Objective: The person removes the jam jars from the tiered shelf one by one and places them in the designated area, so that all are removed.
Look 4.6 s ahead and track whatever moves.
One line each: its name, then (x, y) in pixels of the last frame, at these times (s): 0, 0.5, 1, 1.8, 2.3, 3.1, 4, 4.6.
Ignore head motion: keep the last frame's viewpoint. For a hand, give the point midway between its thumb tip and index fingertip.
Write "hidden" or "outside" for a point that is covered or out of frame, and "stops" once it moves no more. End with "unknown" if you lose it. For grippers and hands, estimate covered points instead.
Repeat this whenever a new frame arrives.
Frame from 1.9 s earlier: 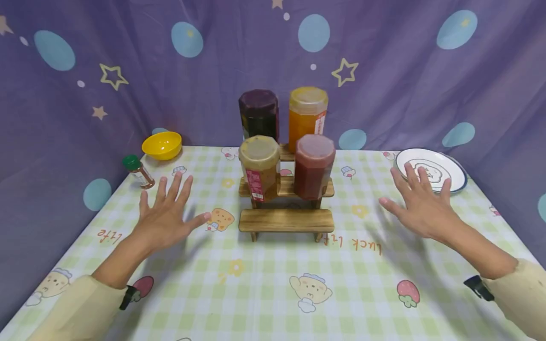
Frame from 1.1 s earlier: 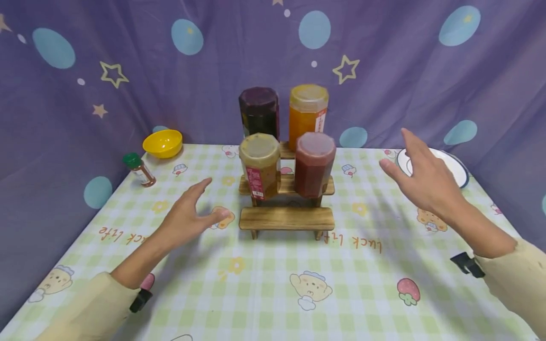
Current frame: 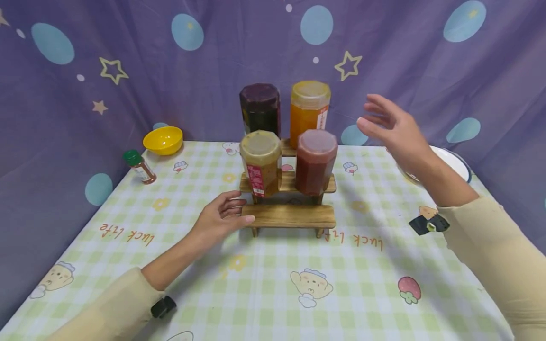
orange jam jar: (310, 109) (310, 109) (310, 109) (309, 109) (309, 109) (354, 101) (378, 149) (362, 172)
left hand: (241, 204) (246, 211) stops
right hand: (356, 108) (335, 98) (318, 92) (301, 97) (300, 97) (350, 83) (374, 135) (358, 159)

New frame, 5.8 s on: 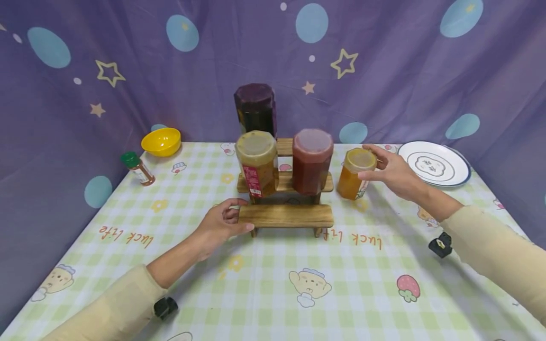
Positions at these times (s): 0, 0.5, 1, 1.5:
right hand: (354, 158) (360, 114) (320, 100) (277, 96)

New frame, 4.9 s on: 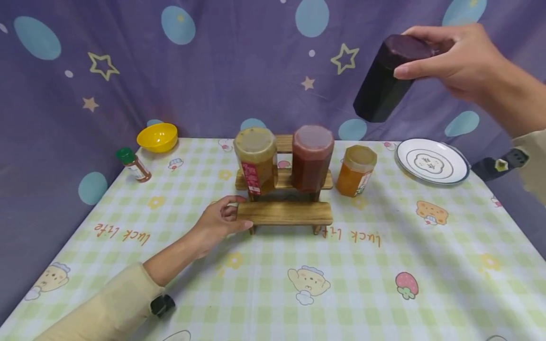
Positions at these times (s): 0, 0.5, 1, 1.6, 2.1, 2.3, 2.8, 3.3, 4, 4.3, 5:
dark purple jam jar: (391, 79) (408, 91) (432, 111) (422, 148) (408, 166) (403, 170) (399, 176) (400, 176) (399, 182) stops
right hand: (393, 61) (414, 76) (436, 99) (421, 136) (408, 155) (403, 159) (399, 166) (397, 166) (399, 131) (377, 126) (317, 138)

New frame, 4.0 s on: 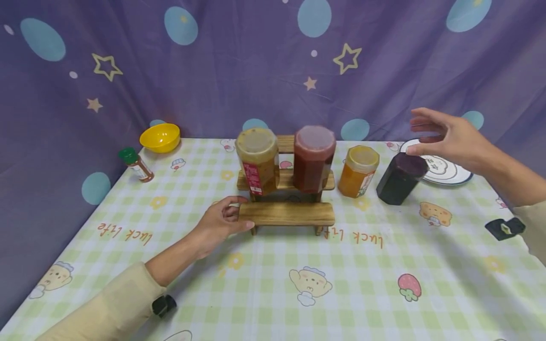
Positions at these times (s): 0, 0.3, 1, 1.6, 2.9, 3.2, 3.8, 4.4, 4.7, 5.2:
red jam jar: (314, 159) (314, 159) (314, 159) (313, 160) (354, 160) (368, 166) (378, 192) (372, 205) (370, 211) (369, 212)
right hand: (401, 132) (379, 126) (319, 138) (303, 146) (347, 147) (363, 154) (376, 181) (369, 193) (366, 201) (365, 201)

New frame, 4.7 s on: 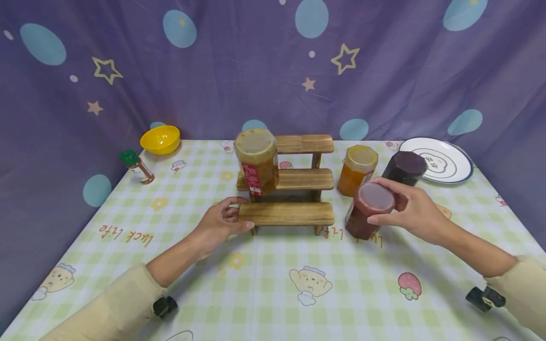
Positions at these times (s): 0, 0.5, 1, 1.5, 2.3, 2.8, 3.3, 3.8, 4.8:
amber jam jar with pink label: (257, 162) (257, 162) (257, 162) (257, 162) (257, 162) (257, 162) (257, 161) (257, 162) (347, 139)
right hand: (365, 200) (364, 200) (366, 199) (357, 180) (292, 155) (258, 147) (241, 147) (243, 148) (340, 124)

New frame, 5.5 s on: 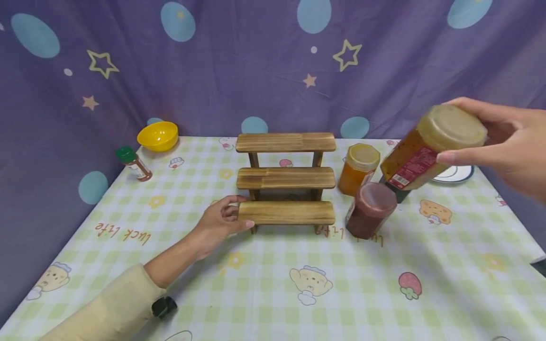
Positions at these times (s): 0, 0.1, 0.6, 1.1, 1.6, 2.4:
amber jam jar with pink label: (431, 148) (440, 153) (460, 182) (438, 202) (429, 211) (426, 212)
right hand: (432, 136) (441, 141) (461, 170) (442, 189) (431, 198) (426, 198)

